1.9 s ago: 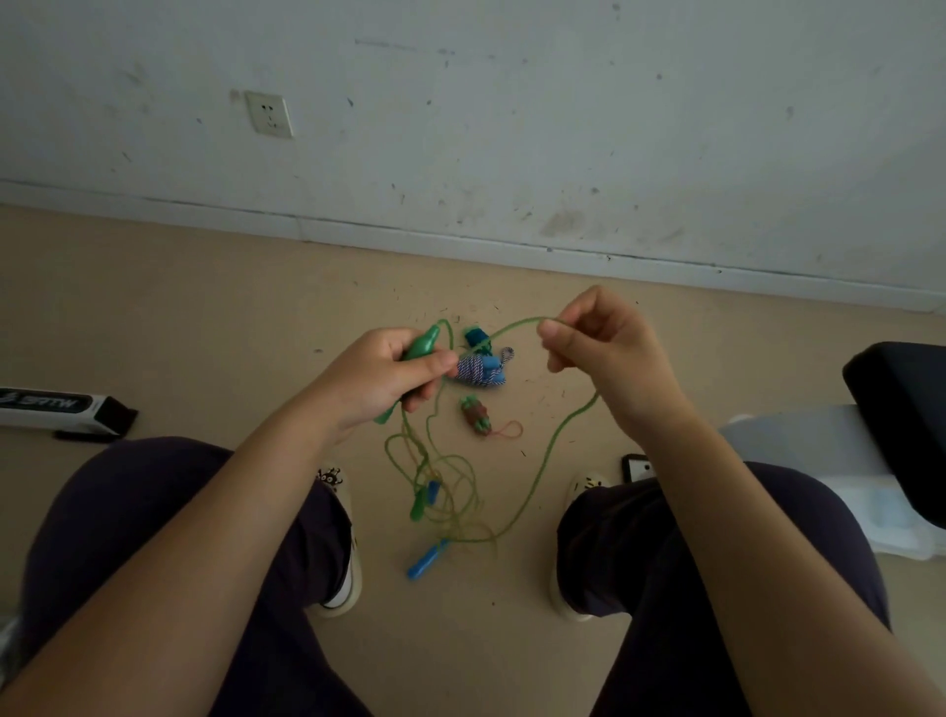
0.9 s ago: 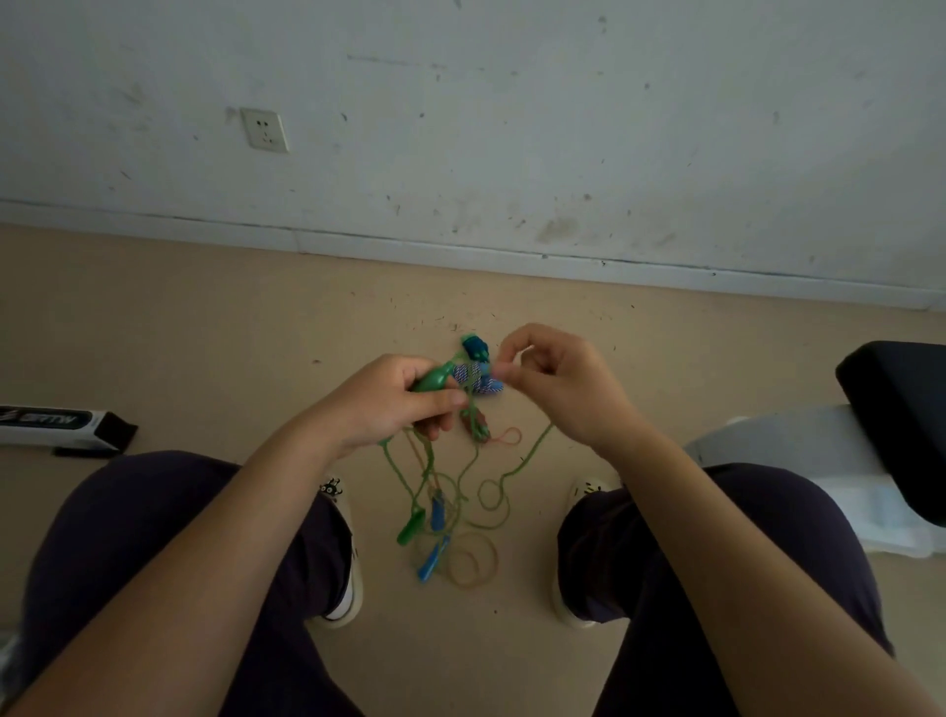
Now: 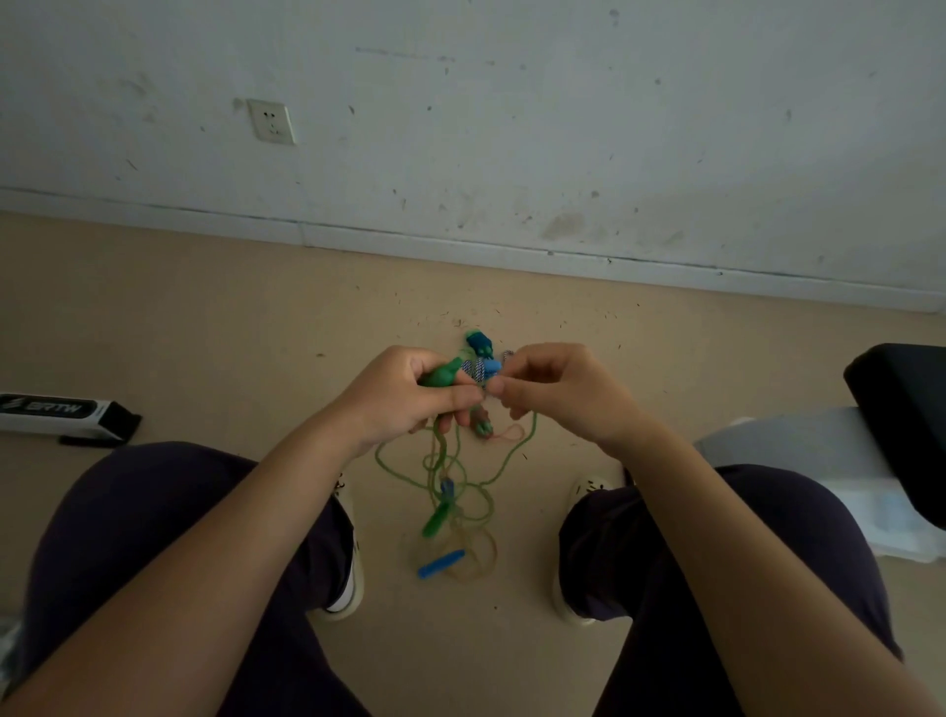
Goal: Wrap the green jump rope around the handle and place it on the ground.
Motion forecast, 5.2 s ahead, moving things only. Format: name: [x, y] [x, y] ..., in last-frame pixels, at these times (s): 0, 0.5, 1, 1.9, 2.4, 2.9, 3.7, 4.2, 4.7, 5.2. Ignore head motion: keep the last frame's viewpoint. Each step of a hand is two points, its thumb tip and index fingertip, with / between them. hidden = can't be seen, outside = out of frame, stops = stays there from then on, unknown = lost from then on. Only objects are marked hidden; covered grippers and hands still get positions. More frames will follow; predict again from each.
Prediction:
green jump rope: [442, 377] [421, 370] [430, 384] [416, 361] [422, 378] [441, 386] [431, 378] [419, 375] [417, 371] [420, 362]
left hand: [478, 394]/[475, 395] [453, 388]/[446, 387] [459, 418]/[458, 402] [446, 369]/[437, 379] [470, 410]/[461, 384] [490, 410]/[486, 387] [473, 408]/[471, 395] [462, 416]/[454, 386] [475, 408]/[464, 393] [474, 395]/[463, 373]
right hand: [489, 383]/[496, 392] [534, 344]/[516, 364] [500, 395]/[501, 397] [497, 383]/[512, 399] [504, 385]/[500, 392] [478, 405]/[489, 405] [489, 381]/[507, 384] [510, 373]/[500, 386] [508, 363]/[510, 369] [518, 346]/[516, 359]

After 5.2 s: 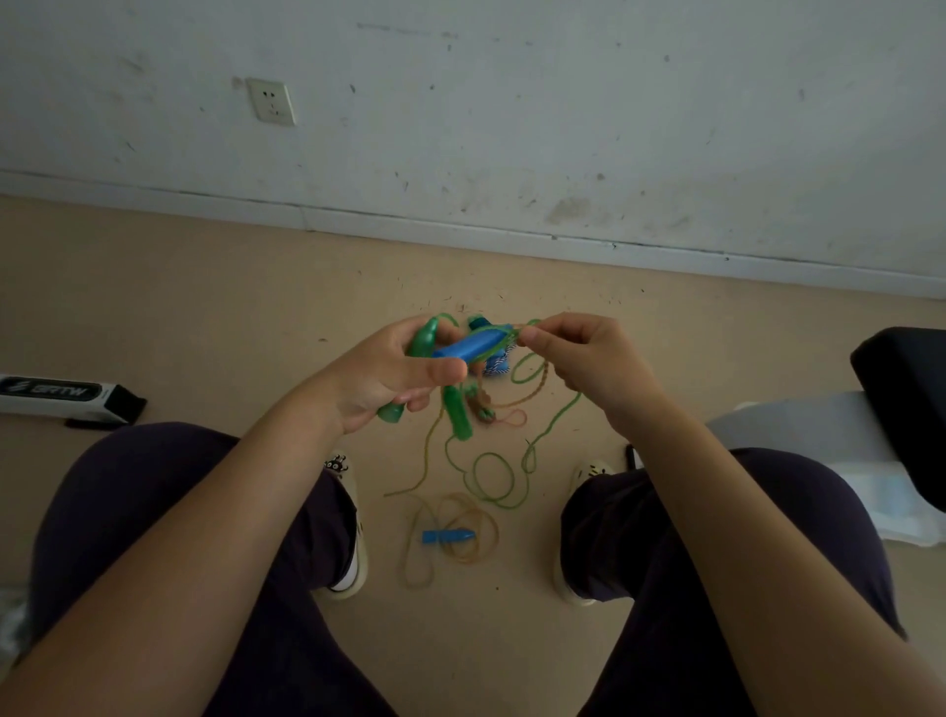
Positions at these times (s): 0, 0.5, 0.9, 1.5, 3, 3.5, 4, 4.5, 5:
green jump rope: [423, 342] [409, 336] [434, 354] [377, 316] [439, 380] [441, 383] [431, 348] [444, 364] [445, 369]
left hand: [477, 374]/[466, 353] [454, 351]/[445, 344] [489, 388]/[488, 350] [416, 319]/[422, 317] [474, 347]/[475, 351] [473, 346]/[477, 357] [491, 349]/[481, 350] [460, 338]/[454, 347] [454, 345]/[440, 356]
right hand: [522, 326]/[520, 339] [506, 367]/[509, 364] [488, 360]/[517, 363] [575, 311]/[568, 316] [513, 332]/[516, 345] [492, 358]/[504, 350] [488, 364]/[511, 361] [520, 327]/[532, 332] [508, 353]/[524, 354]

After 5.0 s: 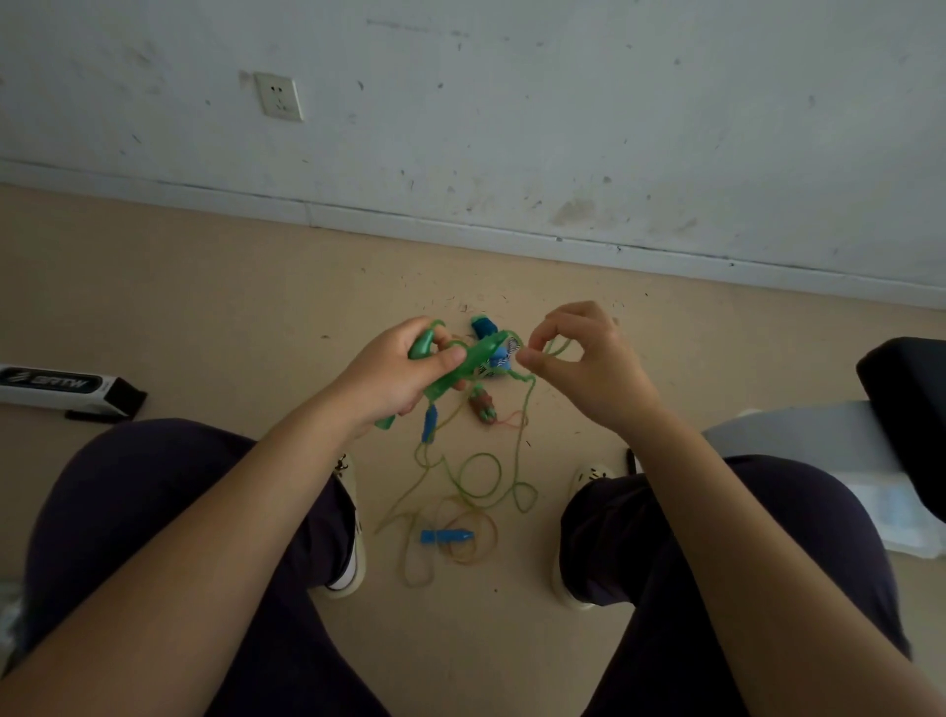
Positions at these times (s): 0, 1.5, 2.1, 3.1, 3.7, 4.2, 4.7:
green jump rope: [451, 370] [443, 358] [410, 332] [439, 351] [406, 339] [419, 346] [425, 346]
left hand: [460, 345]/[445, 356] [498, 359]/[490, 372] [458, 328]/[456, 341] [490, 366]/[487, 359] [457, 343]/[453, 353] [464, 363]/[464, 361] [479, 357]/[490, 345]
right hand: [515, 355]/[531, 357] [503, 348]/[494, 352] [504, 373]/[497, 386] [501, 345]/[502, 356] [550, 318]/[535, 338] [515, 339]/[502, 357] [487, 349]/[486, 360]

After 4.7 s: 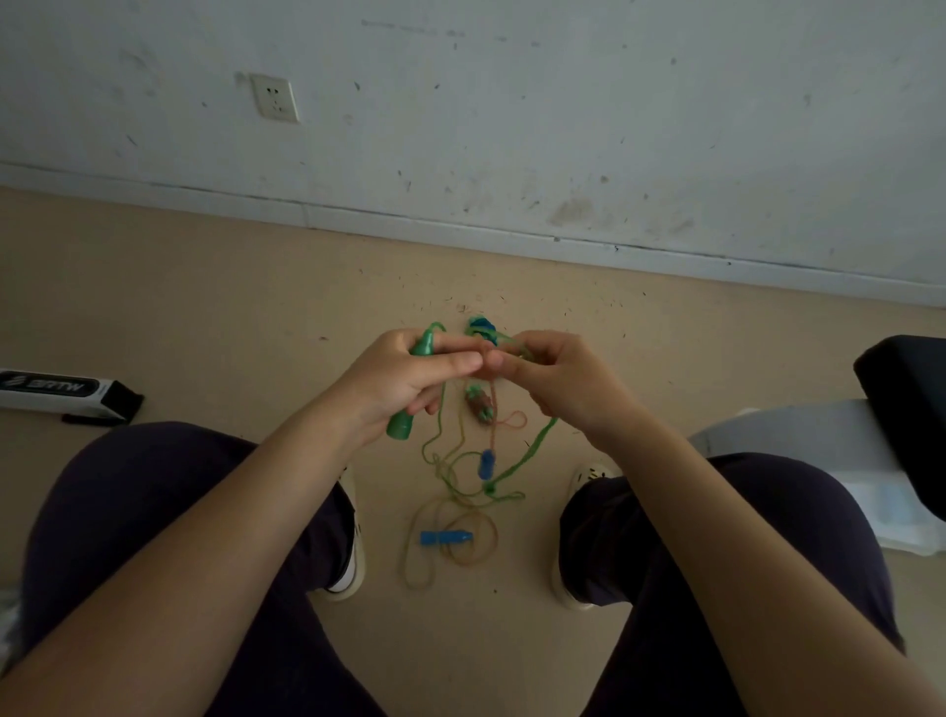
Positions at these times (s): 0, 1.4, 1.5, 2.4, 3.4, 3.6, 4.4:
green jump rope: [423, 347] [422, 348] [427, 353] [444, 371] [412, 335] [370, 320] [422, 348]
left hand: [477, 358]/[488, 346] [488, 358]/[473, 364] [491, 371]/[476, 372] [496, 390]/[495, 382] [458, 333]/[451, 347] [415, 325]/[407, 323] [471, 343]/[473, 357]
right hand: [485, 350]/[484, 361] [489, 351]/[489, 384] [499, 332]/[486, 377] [486, 403]/[486, 405] [493, 389]/[501, 376] [523, 359]/[524, 355] [537, 349]/[505, 322]

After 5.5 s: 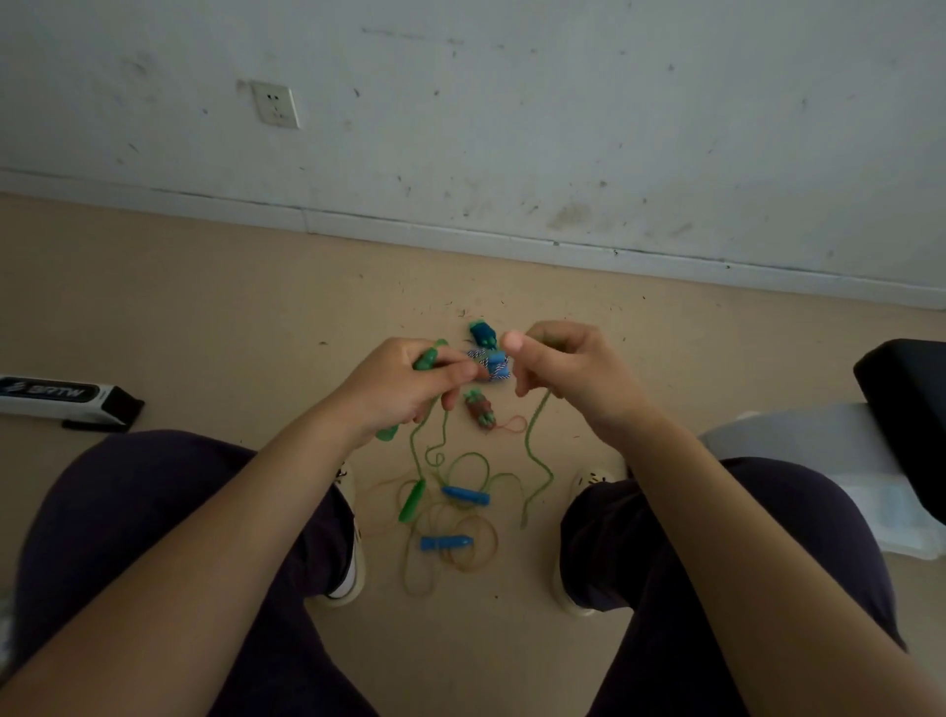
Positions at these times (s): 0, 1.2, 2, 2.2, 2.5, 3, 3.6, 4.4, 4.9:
green jump rope: [426, 359] [433, 382] [433, 401] [433, 402] [443, 408] [460, 401] [463, 384] [372, 286] [477, 416]
left hand: [471, 363]/[480, 369] [484, 391]/[487, 403] [481, 387]/[480, 398] [485, 402]/[477, 404] [491, 419]/[479, 419] [474, 425]/[473, 421] [480, 398]/[482, 409] [382, 287]/[394, 314] [499, 451]/[487, 436]
right hand: [497, 333]/[512, 367] [480, 376]/[490, 401] [482, 359]/[504, 392] [480, 361]/[504, 390] [492, 341]/[487, 354] [496, 363]/[503, 379] [513, 346]/[500, 351] [530, 344]/[541, 341] [485, 385]/[490, 379]

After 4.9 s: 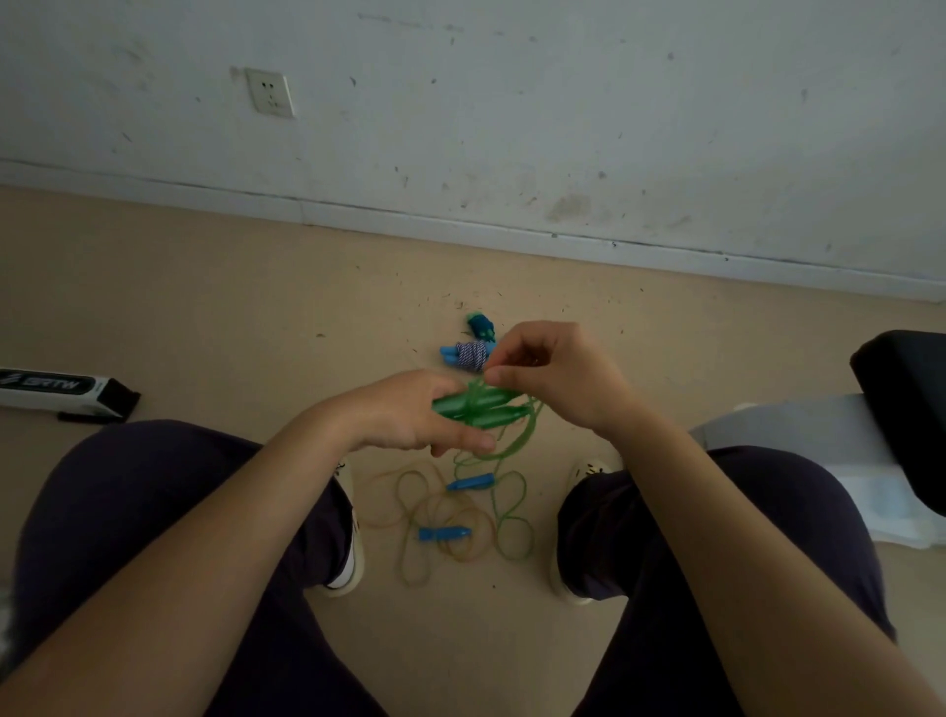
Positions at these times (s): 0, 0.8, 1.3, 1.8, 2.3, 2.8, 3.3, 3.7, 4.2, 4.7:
green jump rope: [476, 407] [486, 415] [486, 388] [485, 359] [470, 317] [467, 320] [490, 373] [495, 397] [496, 397] [490, 375]
left hand: [498, 441]/[486, 427] [501, 423]/[511, 415] [486, 392]/[486, 394] [479, 353]/[487, 363] [453, 327]/[453, 337] [449, 326]/[444, 328] [482, 376]/[493, 357] [498, 397]/[507, 386] [498, 405]/[509, 383] [487, 379]/[500, 350]
right hand: [484, 375]/[489, 369] [476, 378]/[488, 384] [493, 341]/[500, 339] [491, 343]/[497, 347] [477, 359]/[473, 361] [468, 367]/[476, 390] [497, 344]/[502, 349] [483, 354]/[488, 367] [480, 355]/[501, 334] [487, 353]/[483, 364]

